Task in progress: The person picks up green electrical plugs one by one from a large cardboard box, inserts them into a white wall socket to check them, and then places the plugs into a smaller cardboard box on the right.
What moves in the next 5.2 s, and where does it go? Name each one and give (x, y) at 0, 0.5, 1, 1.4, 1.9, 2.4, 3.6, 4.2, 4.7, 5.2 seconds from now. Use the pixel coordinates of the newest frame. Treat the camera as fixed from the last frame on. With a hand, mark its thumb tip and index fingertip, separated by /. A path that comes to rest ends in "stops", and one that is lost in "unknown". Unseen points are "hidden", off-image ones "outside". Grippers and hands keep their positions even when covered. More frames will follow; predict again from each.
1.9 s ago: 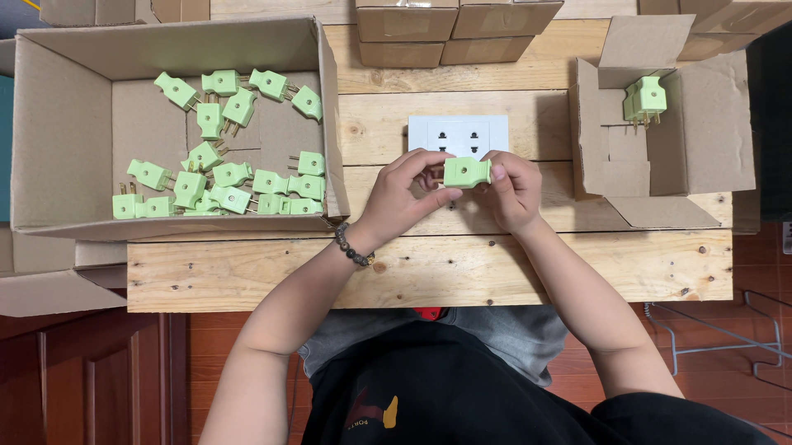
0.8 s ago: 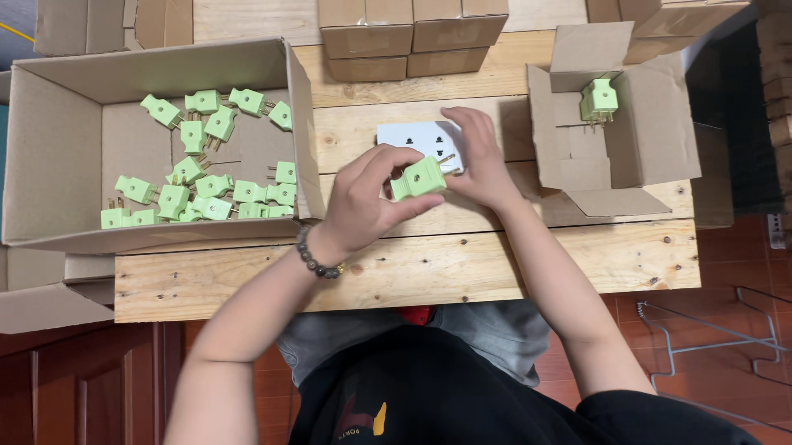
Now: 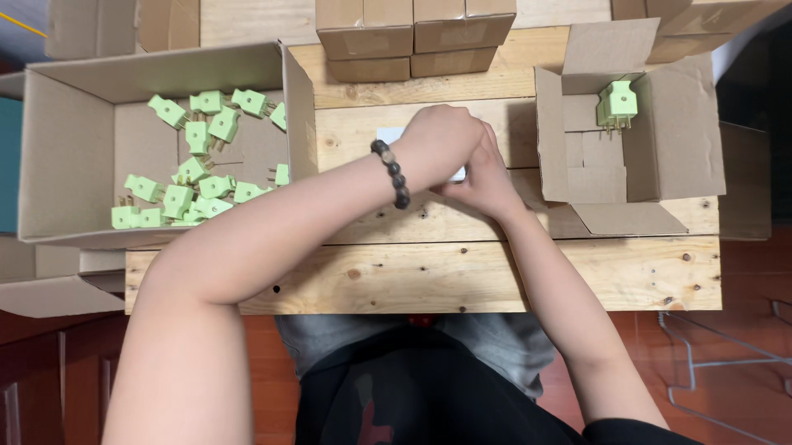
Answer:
light green two-pin plug: (436, 163) (449, 148) (427, 121) (397, 121) hidden hidden (436, 140) (450, 149) (443, 153) (417, 170)
left hand: (459, 149)/(460, 146) (446, 165)/(445, 127) (442, 149)/(435, 125) (398, 107)/(414, 103) (413, 147)/(425, 127) (406, 155)/(419, 133) (434, 151)/(448, 128) (441, 161)/(449, 134) (469, 174)/(445, 136) (423, 190)/(405, 156)
right hand: (428, 188)/(447, 134) (421, 187)/(446, 115) (420, 178)/(440, 124) (422, 177)/(436, 121) (419, 177)/(437, 121) (421, 178)/(439, 121) (422, 180)/(439, 126) (424, 179)/(442, 129) (429, 176)/(457, 106) (421, 195)/(429, 151)

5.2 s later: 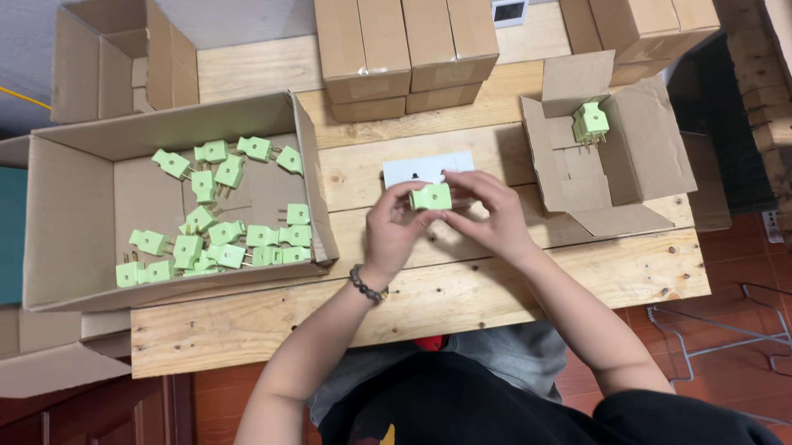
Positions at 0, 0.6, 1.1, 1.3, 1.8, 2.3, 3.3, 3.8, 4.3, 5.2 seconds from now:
light green two-pin plug: (431, 197) (581, 113) (567, 133) (566, 128) stops
light green two-pin plug: (290, 159) (290, 159) (290, 159) (290, 159) (290, 159) (290, 159) (367, 185) (431, 191) (441, 202) (447, 207)
left hand: (438, 214)/(417, 185) (439, 211)/(448, 201) (441, 207)/(451, 204) (440, 207)/(451, 206) (443, 212)/(453, 211) (354, 211)/(347, 196) (381, 201)/(359, 156) (435, 207)/(429, 179) (438, 211)/(435, 185) (438, 217)/(437, 189)
right hand: (437, 218)/(441, 178) (567, 132)/(599, 129) (586, 148)/(590, 150) (559, 149)/(596, 140) (566, 103)/(609, 124) (416, 227)/(429, 229) (459, 170)/(466, 156) (449, 205)/(452, 171) (447, 221)/(453, 188) (451, 228)/(459, 192)

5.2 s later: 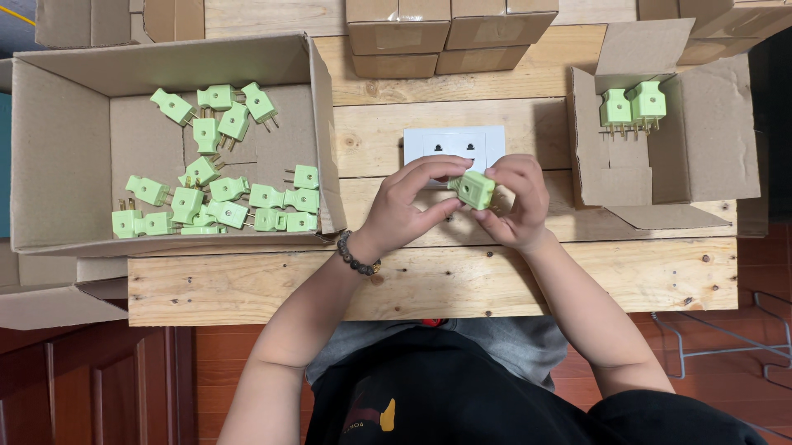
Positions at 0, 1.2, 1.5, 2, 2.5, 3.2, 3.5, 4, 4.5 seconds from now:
light green two-pin plug: (473, 189) (472, 185) (467, 189) (452, 179) (461, 176) (467, 178) (464, 180) (444, 169) (458, 162)
left hand: (463, 199)/(465, 168) (466, 205)/(468, 162) (469, 208)/(469, 170) (465, 194)/(461, 156) (461, 191)/(449, 154) (458, 194)/(460, 159) (458, 192)/(453, 163) (453, 184)/(443, 151) (465, 181)/(455, 136)
right hand: (474, 212)/(489, 172) (478, 205)/(489, 164) (471, 200)/(467, 155) (475, 198)/(479, 152) (483, 191)/(487, 157) (485, 187)/(490, 157) (474, 194)/(481, 179) (465, 190)/(474, 160) (449, 184)/(483, 125)

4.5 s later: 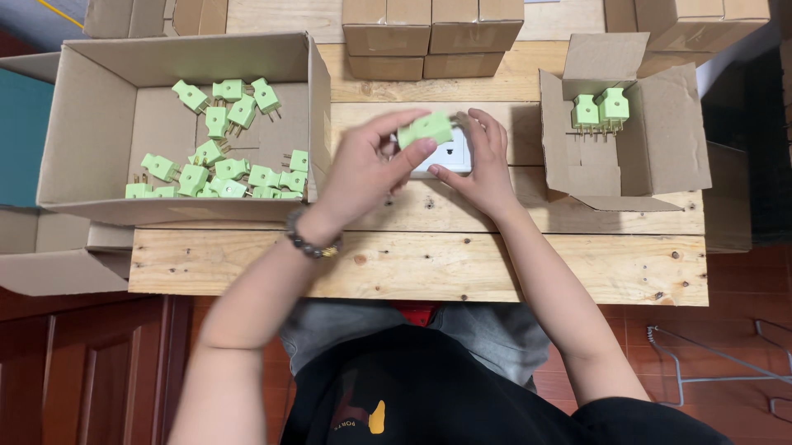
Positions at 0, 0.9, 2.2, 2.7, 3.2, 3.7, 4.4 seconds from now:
light green two-pin plug: (426, 130) hidden (415, 131) hidden hidden hidden (420, 160)
left hand: (430, 144)/(425, 109) (466, 129)/(463, 135) (413, 138)/(423, 126) (425, 126)/(425, 133) (428, 163)/(433, 154) (417, 138)/(419, 124) (432, 177)/(423, 142)
right hand: (430, 168)/(461, 116) (433, 168)/(462, 120) (429, 166)/(455, 117) (432, 164)/(456, 112) (433, 164)/(456, 114) (431, 165)/(456, 113) (433, 177)/(425, 149)

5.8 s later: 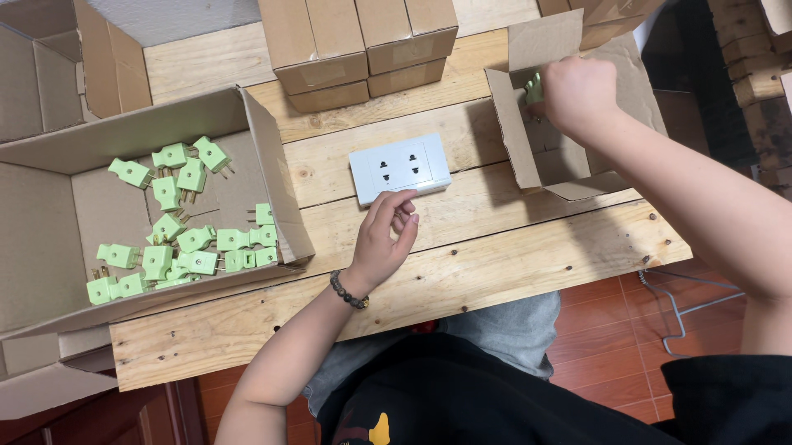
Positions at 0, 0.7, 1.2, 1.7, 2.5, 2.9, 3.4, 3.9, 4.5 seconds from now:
light green two-pin plug: (192, 176) (192, 176) (192, 176) (193, 172) (439, 224) (412, 196) (416, 205) stops
left hand: (413, 218)/(416, 194) (414, 218)/(421, 201) (385, 249)/(381, 241) (187, 188)/(170, 183) (424, 253)/(407, 219) (402, 215)/(387, 182) (401, 216)/(394, 187) (405, 232)/(392, 199) (401, 224)/(394, 193)
right hand: (526, 113)/(559, 94) (536, 112)/(540, 83) (396, 254)/(404, 252) (378, 267)/(383, 264) (468, 199)/(432, 199) (432, 210)/(428, 176) (423, 215)/(429, 191) stops

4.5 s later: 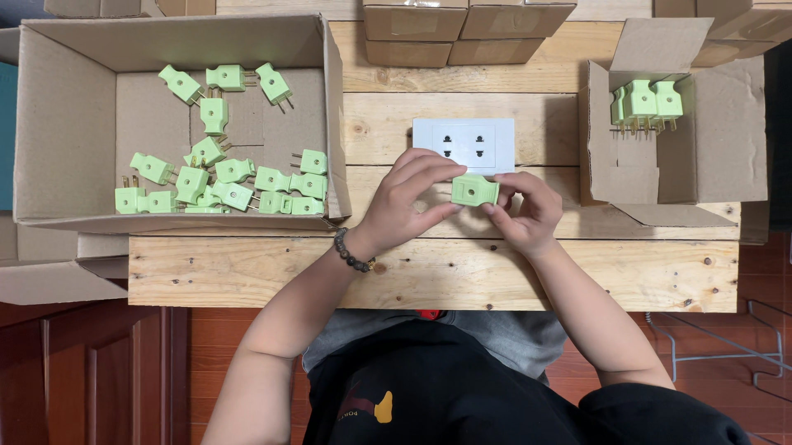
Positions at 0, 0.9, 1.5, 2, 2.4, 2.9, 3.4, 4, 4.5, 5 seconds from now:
light green two-pin plug: (474, 190) (476, 193) (474, 191) (468, 192) (471, 213) (466, 204) (471, 212) (464, 198) stops
left hand: (460, 206)/(465, 170) (460, 208)/(467, 173) (456, 201)/(464, 169) (461, 210)/(462, 172) (473, 225)/(476, 195) (465, 218)/(475, 186) (460, 220)/(485, 206) (463, 210)/(465, 180) (461, 206)/(461, 179) (470, 219)/(466, 181)
right hand: (484, 202)/(497, 177) (488, 205)/(500, 179) (485, 203)/(496, 177) (474, 199)/(478, 174) (454, 215)/(455, 186) (463, 203)/(470, 186) (467, 202)/(471, 190) (475, 206)/(486, 172) (485, 204)/(491, 184) (491, 203)/(496, 192)

